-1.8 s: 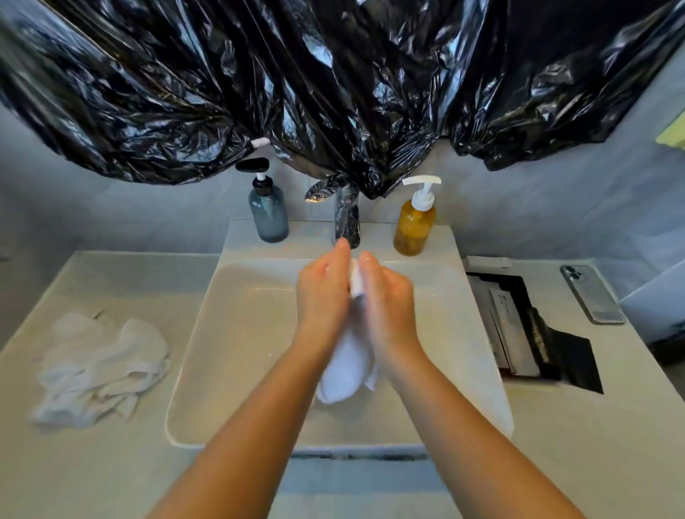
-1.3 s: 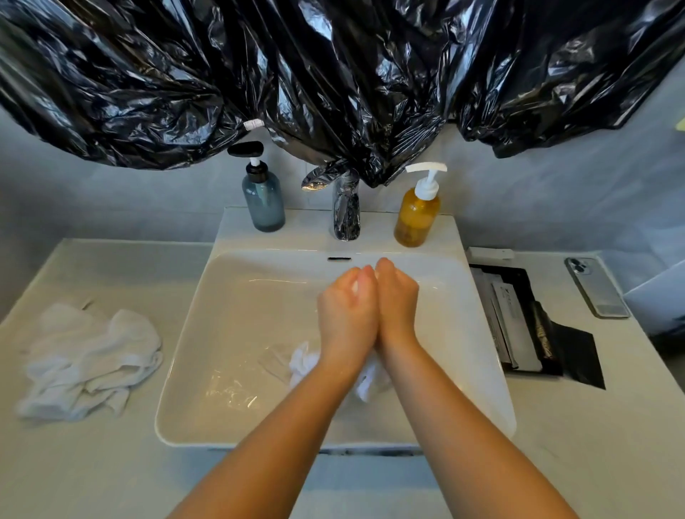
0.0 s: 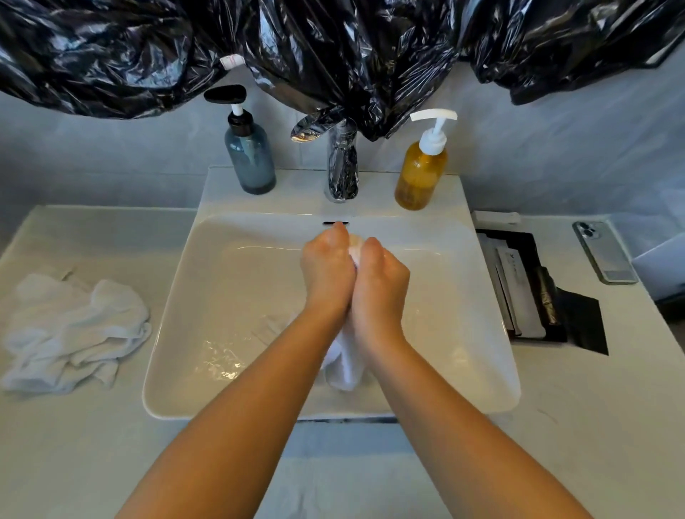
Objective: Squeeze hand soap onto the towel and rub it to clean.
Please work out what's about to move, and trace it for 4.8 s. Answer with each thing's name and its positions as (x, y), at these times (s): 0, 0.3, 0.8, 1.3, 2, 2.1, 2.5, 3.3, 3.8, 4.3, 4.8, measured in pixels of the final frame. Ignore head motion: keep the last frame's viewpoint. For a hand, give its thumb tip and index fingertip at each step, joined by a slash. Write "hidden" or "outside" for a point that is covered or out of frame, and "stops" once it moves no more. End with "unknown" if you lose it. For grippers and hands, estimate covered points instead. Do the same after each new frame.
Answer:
white towel: (345, 358) (351, 353) (355, 309) (347, 306) (361, 309) (369, 305) (374, 360) (365, 323) (361, 342) (361, 342) (347, 340)
amber soap pump bottle: (422, 173) (422, 173) (422, 173) (422, 173) (422, 173) (422, 173) (422, 173) (428, 177) (418, 274) (406, 272) (430, 190)
left hand: (348, 239)/(353, 262) (351, 238)/(358, 263) (342, 232)/(367, 259) (329, 263)/(332, 252) (344, 222)/(327, 233) (353, 207)/(339, 234) (355, 223)/(363, 263) (355, 281)/(351, 293) (331, 215)/(336, 234) (363, 221)/(369, 245) (332, 294)/(326, 297)
right hand: (373, 242)/(360, 265) (373, 247)/(361, 265) (381, 239)/(363, 257) (381, 268)/(379, 261) (384, 223)/(388, 241) (382, 205)/(373, 226) (379, 230)/(375, 260) (406, 178)/(439, 144) (398, 301)/(412, 246) (386, 297)/(394, 245) (405, 192)/(437, 157)

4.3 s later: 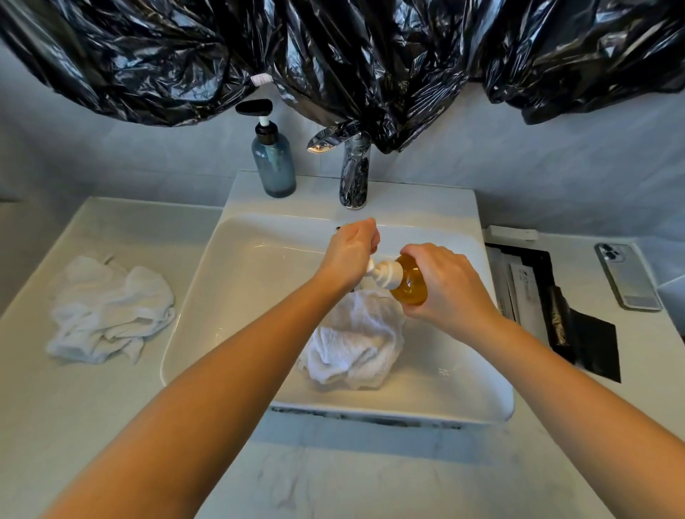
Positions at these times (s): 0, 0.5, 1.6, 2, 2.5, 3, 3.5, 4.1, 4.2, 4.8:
white towel: (359, 342) (349, 340) (338, 324) (299, 331) (338, 360) (337, 361) (350, 353) (333, 303) (332, 299) (359, 348)
amber soap pump bottle: (407, 279) (437, 203) (435, 184) stops
left hand: (368, 228)/(371, 251) (338, 295)/(334, 298) (331, 262)/(338, 274) (347, 263)/(356, 298) (353, 259)/(356, 294) (354, 258)/(356, 291) (376, 280)/(375, 315) (342, 246)/(319, 251) (344, 218)/(326, 241) (361, 255)/(368, 276)
right hand: (386, 301)/(398, 253) (413, 203)/(447, 171) (348, 278)/(334, 292) (359, 273)/(344, 287) (364, 269)/(350, 280) (365, 271)/(353, 284) (389, 263)/(386, 284) (372, 244)/(391, 270) (360, 234)/(365, 261) (378, 255)/(363, 276)

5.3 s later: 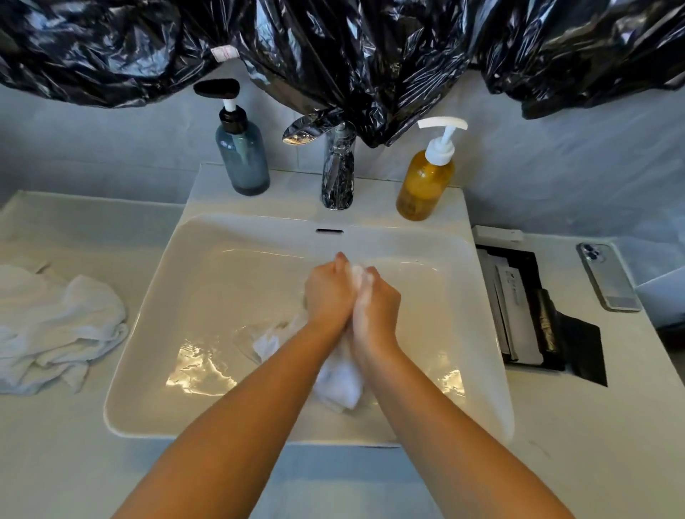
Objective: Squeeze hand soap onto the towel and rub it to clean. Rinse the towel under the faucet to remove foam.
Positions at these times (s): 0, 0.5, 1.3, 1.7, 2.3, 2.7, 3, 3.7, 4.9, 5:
white towel: (337, 372) (337, 377) (323, 360) (321, 360) (320, 374) (322, 371) (322, 371) (349, 368) (340, 315) (337, 322)
chrome faucet lever: (311, 126) (311, 126) (311, 126) (301, 130) (327, 110) stops
left hand: (343, 265)/(354, 284) (340, 262)/(350, 287) (307, 332)/(304, 328) (307, 332)/(304, 323) (314, 358)/(310, 354) (330, 323)/(323, 332) (351, 248)/(350, 261) (325, 389)/(327, 332) (285, 294)/(279, 260) (294, 301)/(298, 254)
right hand: (366, 270)/(359, 286) (359, 281)/(348, 291) (350, 214)/(347, 208) (300, 146)/(304, 139) (343, 244)/(331, 241) (327, 225)/(317, 228) (367, 274)/(361, 284) (375, 354)/(363, 300) (363, 287)/(372, 262) (335, 306)/(353, 261)

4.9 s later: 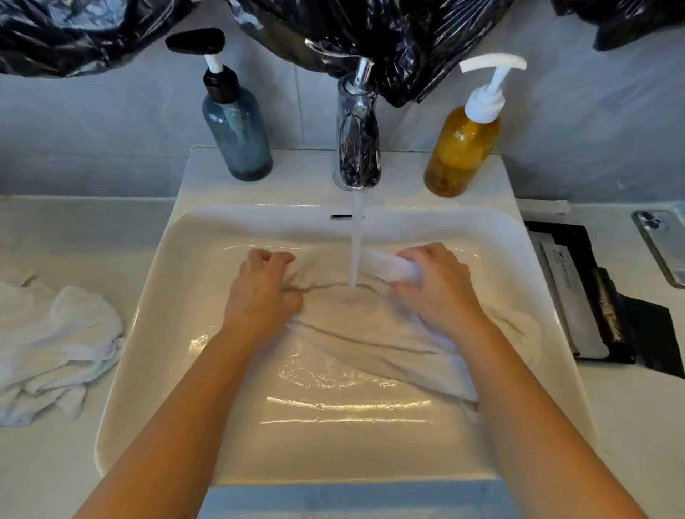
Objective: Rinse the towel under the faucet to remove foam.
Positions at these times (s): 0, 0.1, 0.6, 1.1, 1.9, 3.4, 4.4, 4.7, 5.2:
white towel: (369, 319) (367, 328) (362, 308) (358, 323) (357, 308) (372, 298) (367, 293) (359, 297) (358, 293)
left hand: (300, 294)/(290, 254) (311, 301)/(311, 246) (278, 274)/(273, 258) (331, 307)/(326, 282) (270, 263)/(276, 250) (259, 279)/(277, 254) (306, 318)/(293, 283) (296, 318)/(306, 252) (314, 296)/(309, 281)
right hand: (391, 280)/(399, 250) (360, 305)/(376, 249) (379, 288)/(370, 260) (349, 307)/(368, 306) (386, 298)/(380, 274) (410, 290)/(394, 260) (399, 281)/(404, 261) (398, 302)/(383, 249) (381, 288)/(380, 274)

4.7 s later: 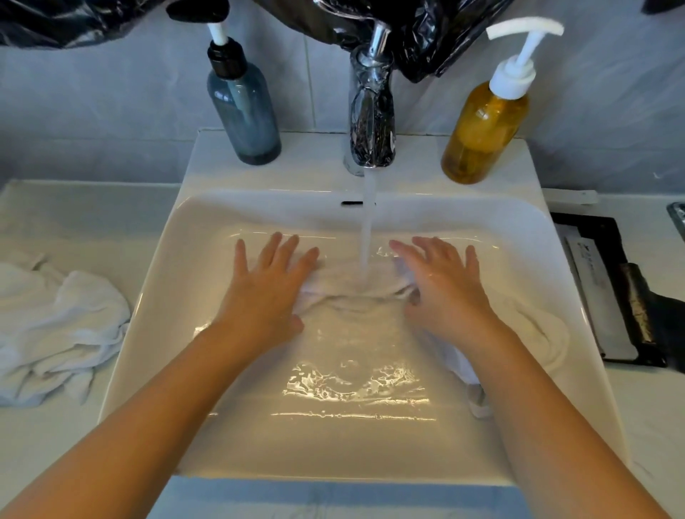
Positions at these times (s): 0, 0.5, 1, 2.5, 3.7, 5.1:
white towel: (369, 287) (367, 280) (370, 269) (374, 291) (376, 295) (379, 274)
left hand: (303, 309)/(314, 240) (322, 285)/(318, 270) (320, 288)/(325, 264) (354, 227)/(370, 241) (377, 207)/(392, 227) (347, 214)/(349, 222)
right hand: (410, 294)/(395, 238) (393, 279)/(391, 264) (400, 276)/(393, 253) (386, 194)/(380, 224) (381, 202)/(384, 216) (370, 199)/(404, 193)

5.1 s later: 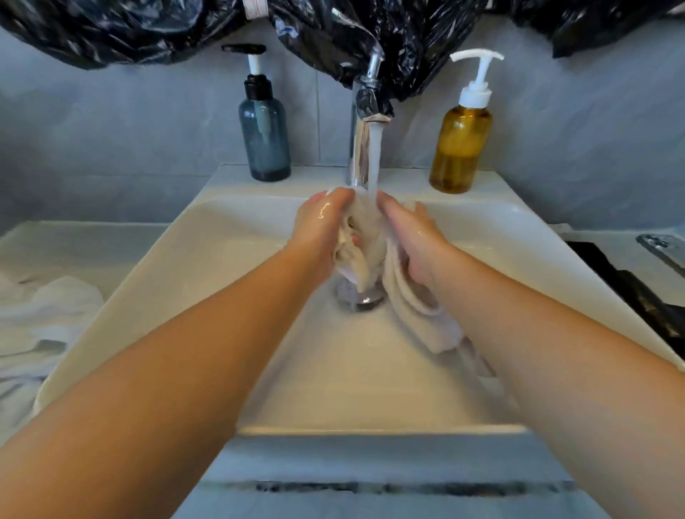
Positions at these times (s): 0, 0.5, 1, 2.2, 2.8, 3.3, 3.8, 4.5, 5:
white towel: (383, 268) (390, 268) (384, 271) (399, 270) (400, 262) (393, 280) (403, 287) (403, 271) (393, 285)
left hand: (351, 195)/(353, 204) (379, 171)/(389, 197) (350, 173)/(349, 156) (355, 175)/(365, 193) (329, 142)/(335, 141) (348, 150)/(355, 175) (374, 149)/(385, 163) (359, 211)/(358, 183) (346, 163)/(362, 174)
right hand: (371, 187)/(400, 200) (385, 154)/(385, 172) (364, 176)/(364, 182) (384, 159)/(373, 180) (381, 158)/(376, 159) (375, 170)/(366, 175) (397, 167)/(380, 172) (389, 181)/(394, 179) (368, 166)/(371, 164)

